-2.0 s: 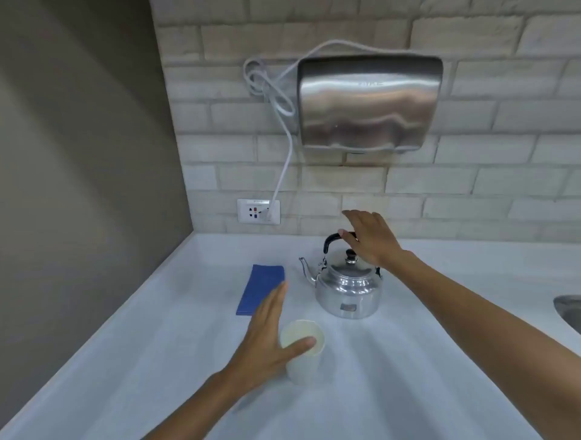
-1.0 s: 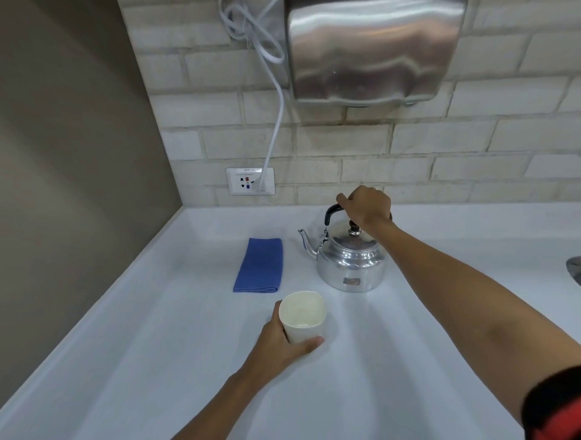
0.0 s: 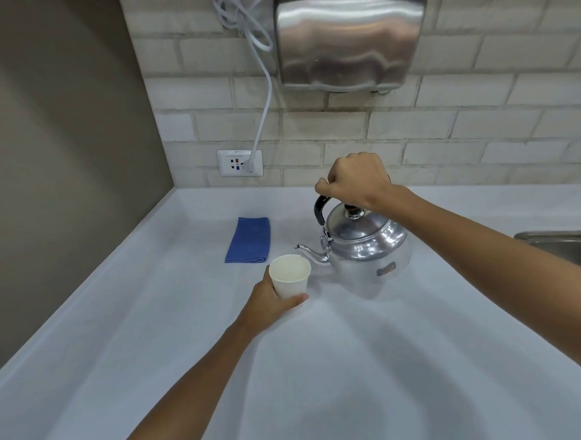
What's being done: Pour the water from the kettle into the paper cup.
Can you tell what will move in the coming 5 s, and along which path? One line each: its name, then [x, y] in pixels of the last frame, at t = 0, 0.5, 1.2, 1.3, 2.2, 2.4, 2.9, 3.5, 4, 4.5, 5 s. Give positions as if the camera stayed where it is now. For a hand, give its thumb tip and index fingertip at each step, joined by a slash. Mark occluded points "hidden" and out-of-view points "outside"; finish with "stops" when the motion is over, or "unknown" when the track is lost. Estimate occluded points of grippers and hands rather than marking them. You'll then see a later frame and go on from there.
silver kettle with black handle: [368, 245] [371, 242] [376, 238] [377, 238] [384, 235] [386, 234] [387, 233] stops
right hand: [323, 180]/[350, 186] [314, 179]/[342, 183] [315, 175]/[343, 177] [317, 175]/[344, 177] [323, 175]/[349, 174] [325, 174]/[350, 173] stops

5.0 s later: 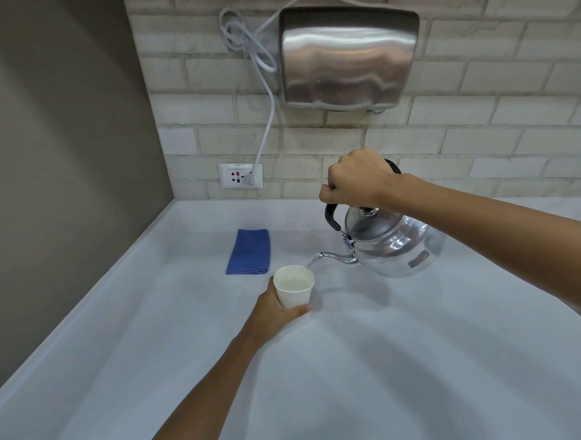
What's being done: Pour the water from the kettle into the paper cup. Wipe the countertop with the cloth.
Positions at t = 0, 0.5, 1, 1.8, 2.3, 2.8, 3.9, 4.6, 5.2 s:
silver kettle with black handle: [393, 240] [392, 240] [385, 251] [340, 242] stops
folded blue cloth: [250, 251] [250, 251] [250, 251] [250, 251] [250, 251] [250, 251] [255, 255] [249, 284] [239, 333]
left hand: [313, 306]/[289, 275] [314, 306]/[289, 274] [313, 306]/[289, 275] [313, 305]/[290, 277] [313, 305]/[289, 277] [292, 322]/[284, 284] [275, 253]/[270, 239] [267, 280]/[264, 258] [262, 319]/[261, 309]
right hand: [329, 182]/[353, 182] [329, 182]/[352, 181] [336, 186]/[362, 193] [337, 182]/[347, 193] [333, 187]/[342, 197] [339, 242]/[337, 244] [325, 291]/[328, 272] [325, 291]/[328, 273] [331, 302]/[334, 279]

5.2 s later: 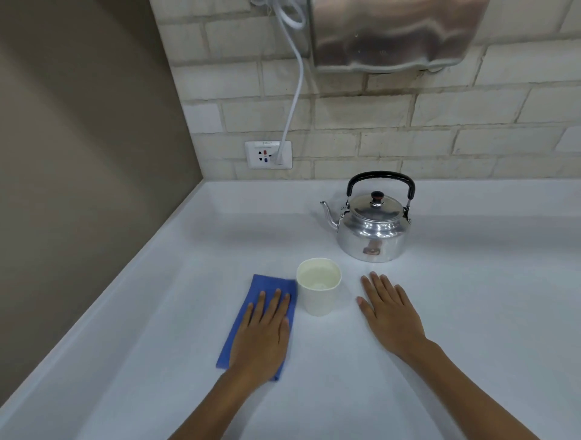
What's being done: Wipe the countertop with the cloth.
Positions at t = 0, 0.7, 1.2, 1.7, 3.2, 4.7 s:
folded blue cloth: [260, 325] [238, 366] [234, 379] [281, 394] [401, 386] [428, 301]
left hand: [283, 314]/[284, 300] [266, 350]/[263, 316] [272, 365]/[261, 323] [321, 377]/[309, 338] [256, 314]/[249, 287] [257, 311]/[250, 286]
right hand: [361, 298]/[366, 273] [363, 302]/[367, 276] [363, 302]/[367, 277] [364, 302]/[367, 279] [373, 360]/[385, 322] [408, 290]/[401, 265]

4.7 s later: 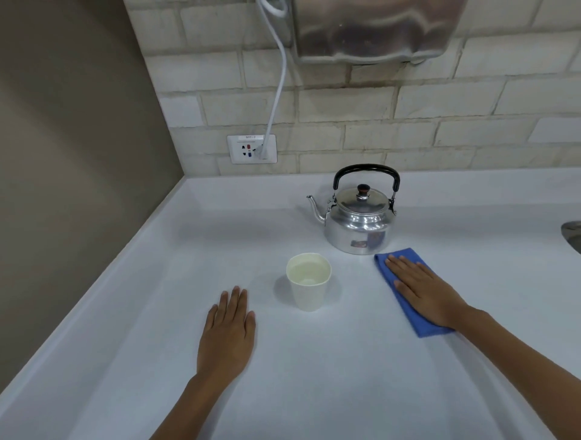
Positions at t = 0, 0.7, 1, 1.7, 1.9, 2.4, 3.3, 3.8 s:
folded blue cloth: [415, 290] [414, 316] [347, 373] [334, 384] [333, 383] [248, 334] [268, 278] [273, 242]
left hand: [248, 310]/[238, 284] [247, 311]/[240, 285] [247, 311]/[238, 286] [350, 349]/[326, 313] [351, 356]/[327, 317] [264, 308]/[249, 282] [284, 265]/[283, 243] [286, 232]/[282, 216]
right hand: [396, 281]/[388, 256] [385, 301]/[391, 275] [317, 359]/[324, 331] [358, 292]/[362, 270] stops

